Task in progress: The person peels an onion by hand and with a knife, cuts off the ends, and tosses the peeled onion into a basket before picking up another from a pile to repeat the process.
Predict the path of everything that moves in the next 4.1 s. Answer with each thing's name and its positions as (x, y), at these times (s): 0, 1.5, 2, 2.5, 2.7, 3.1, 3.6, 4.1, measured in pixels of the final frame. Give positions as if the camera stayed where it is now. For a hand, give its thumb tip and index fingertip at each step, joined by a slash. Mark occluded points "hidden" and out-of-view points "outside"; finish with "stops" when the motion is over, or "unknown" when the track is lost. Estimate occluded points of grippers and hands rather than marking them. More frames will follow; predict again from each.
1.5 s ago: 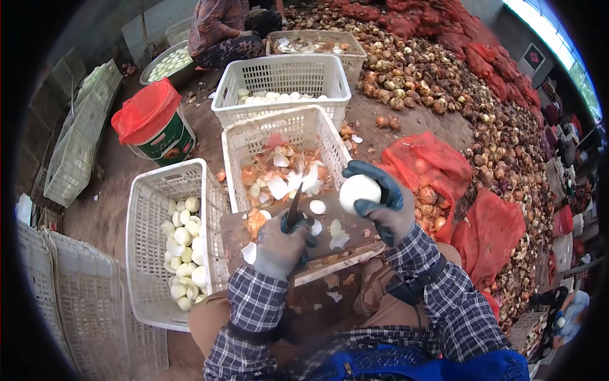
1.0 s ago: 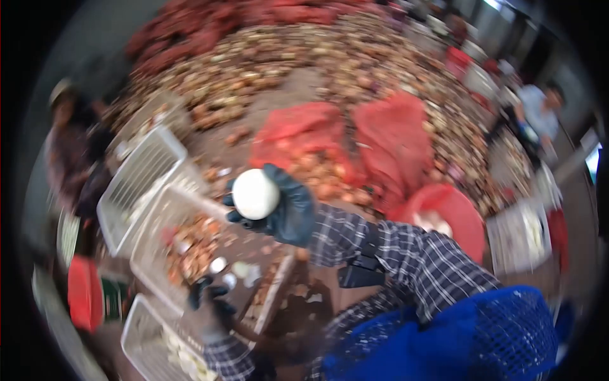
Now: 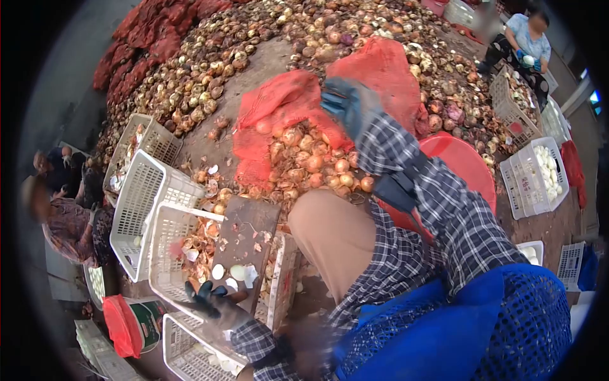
knife with wooden handle: (207, 299) (206, 278) (219, 282) (210, 297) (237, 294) (244, 275) (241, 273) (244, 267)
round onion: hidden (289, 159) (192, 248) (237, 257) stops
left hand: (205, 292)/(190, 288) (219, 273)/(219, 272) (213, 283)/(215, 270) (205, 289)/(208, 283) (236, 289)/(232, 289) (254, 281)/(240, 276) (254, 283)/(242, 280) (256, 280)/(245, 282)
right hand: (338, 78)/(329, 80) (283, 154)/(288, 155) (184, 247)/(181, 239) (247, 268)/(224, 245) (242, 265)/(224, 243) (245, 262)/(224, 242) (245, 265)/(218, 245) (246, 265)/(219, 243)

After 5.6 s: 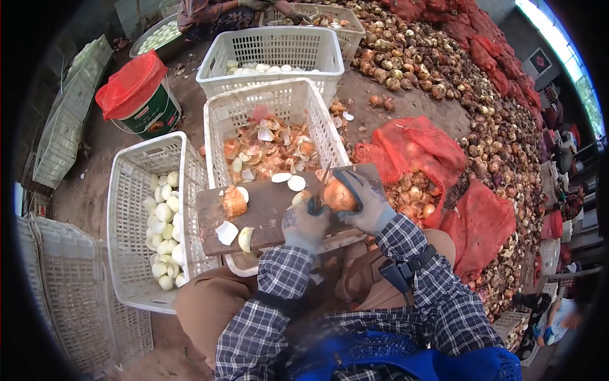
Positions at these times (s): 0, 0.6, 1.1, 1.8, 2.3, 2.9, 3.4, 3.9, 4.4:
knife with wooden handle: (320, 192) (323, 213) (324, 213) (311, 206) (304, 209) (311, 178) (317, 206) (326, 211) (331, 226)
round onion: (340, 194) (337, 191) (338, 190) (345, 188) (358, 172) (361, 171) (376, 170) (372, 174) (382, 164)
left hand: (330, 207)/(318, 203) (329, 230)/(315, 213) (329, 231)/(315, 218) (321, 233)/(311, 224) (307, 223)/(293, 212) (340, 195)/(318, 164) (327, 229)/(323, 211) (327, 239)/(329, 215) (334, 244)/(337, 218)
right hand: (339, 211)/(341, 172) (338, 211)/(348, 168) (337, 208)/(345, 173) (341, 205)/(347, 170) (364, 166)/(356, 158) (378, 171)/(347, 147) (384, 195)/(363, 136) (365, 211)/(363, 137) (397, 174)/(376, 131)

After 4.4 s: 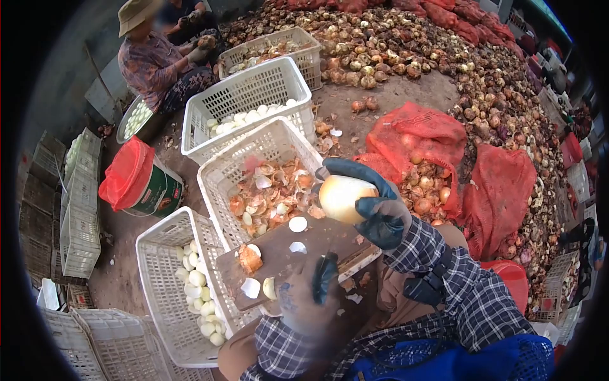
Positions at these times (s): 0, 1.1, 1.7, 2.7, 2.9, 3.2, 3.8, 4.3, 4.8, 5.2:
knife with wooden handle: (325, 265) (319, 236) (314, 233) (317, 241) (310, 242) (301, 244) (267, 240) (275, 237) (284, 235) (291, 233)
round onion: (347, 199) (334, 203) (332, 205) (336, 204) (334, 206) (335, 205) (340, 211) (306, 242) (303, 211) (348, 193)
left hand: (333, 280)/(329, 257) (308, 255)/(294, 222) (305, 250)/(288, 222) (310, 262)/(295, 226) (298, 261)/(285, 221) (308, 263)/(296, 226) (287, 262)/(275, 224) (312, 214)/(306, 197) (314, 219)/(248, 191) (300, 227)/(282, 200)
right hand: (361, 207)/(335, 166) (355, 186)/(324, 184) (352, 188)/(322, 188) (345, 217)/(330, 173) (333, 227)/(329, 174) (319, 244)/(337, 166) (330, 249)/(332, 175) (297, 271)/(296, 201) (292, 217)/(287, 194) (365, 205)/(332, 167)

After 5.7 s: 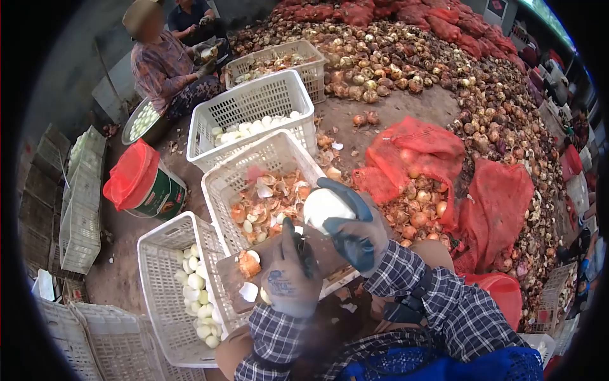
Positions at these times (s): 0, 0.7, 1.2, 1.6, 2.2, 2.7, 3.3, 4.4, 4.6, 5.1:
knife with wooden handle: (301, 243) (280, 242) (284, 232) (281, 239) (266, 255) (276, 257) (275, 286) (284, 271) (274, 259) (282, 244)
round onion: (328, 211) (326, 224) (316, 231) (308, 237) (299, 245) (304, 246) (265, 236) hidden hidden hidden
left hand: (306, 251)/(285, 221) (289, 250)/(294, 221) (318, 253)/(291, 219) (308, 252)/(293, 228) (282, 251)/(286, 231) (320, 262)/(291, 229) (240, 241)/(264, 223) (274, 244)/(275, 223) (266, 238)/(257, 220) (288, 230)/(286, 223)
right hand: (335, 228)/(325, 185) (344, 237)/(314, 199) (330, 250)/(312, 198) (327, 258)/(310, 210) (325, 252)/(307, 221) (325, 251)/(312, 220) (323, 230)/(329, 196) (511, 253)/(511, 244) (472, 182)/(467, 181) (424, 225)/(423, 224)

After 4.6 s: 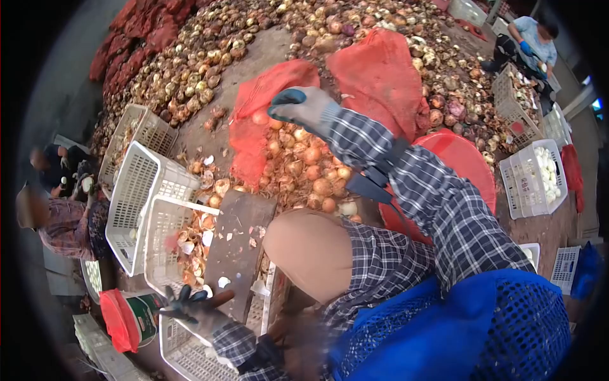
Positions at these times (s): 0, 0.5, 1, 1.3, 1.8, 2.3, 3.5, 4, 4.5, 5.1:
knife with wooden handle: (195, 308) (200, 289) (200, 282) (200, 283) (198, 278) stops
left hand: (170, 303)/(168, 291) (194, 277)/(194, 271) (197, 274)/(198, 267) (199, 274)/(199, 268) (201, 271)/(201, 267) stops
right hand: (271, 111)/(277, 109) (318, 158)/(319, 157) (282, 157)/(284, 149) (274, 175)/(270, 168) (269, 174)/(272, 169) (297, 189)/(292, 184) (302, 175)/(295, 173) (254, 213)/(243, 213) (277, 159)/(275, 148) (285, 201)/(280, 187)

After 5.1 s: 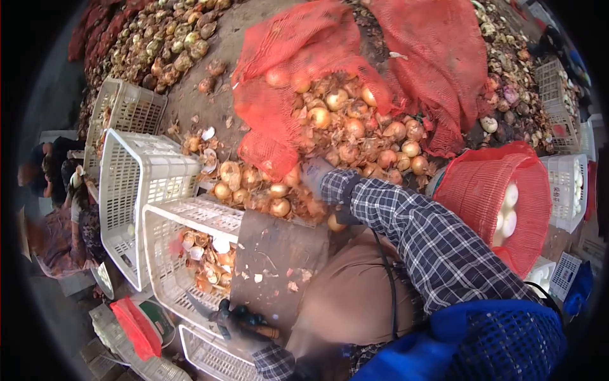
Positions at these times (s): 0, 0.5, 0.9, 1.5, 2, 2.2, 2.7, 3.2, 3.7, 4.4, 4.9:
knife with wooden handle: (224, 320) (223, 318) (225, 318) (221, 316) (227, 314) (212, 345) (236, 318) (279, 322) (279, 320) (267, 315) (259, 311)
large golden onion: hidden hidden (366, 92) (372, 118) (265, 193) (230, 307) (256, 315) (252, 306) (252, 308) (252, 308) (250, 298)
left hand: (224, 315)/(220, 302) (223, 311)/(224, 302) (221, 313)/(225, 301) (220, 310)/(226, 302) (229, 307)/(226, 302) (233, 343)/(217, 334) (244, 315)/(239, 312) (288, 324)/(263, 321) (292, 324)/(277, 324) (291, 323)/(271, 322) (286, 320)/(274, 317)
right hand: (317, 194)/(309, 174) (334, 151)/(341, 131) (365, 98)/(372, 81) (361, 116)/(364, 106) (252, 181)/(244, 180) (210, 323)/(206, 291) (245, 315)/(232, 302) (236, 299)/(232, 288) (235, 302)/(232, 290) (232, 305)/(230, 289) (226, 295)/(230, 285)

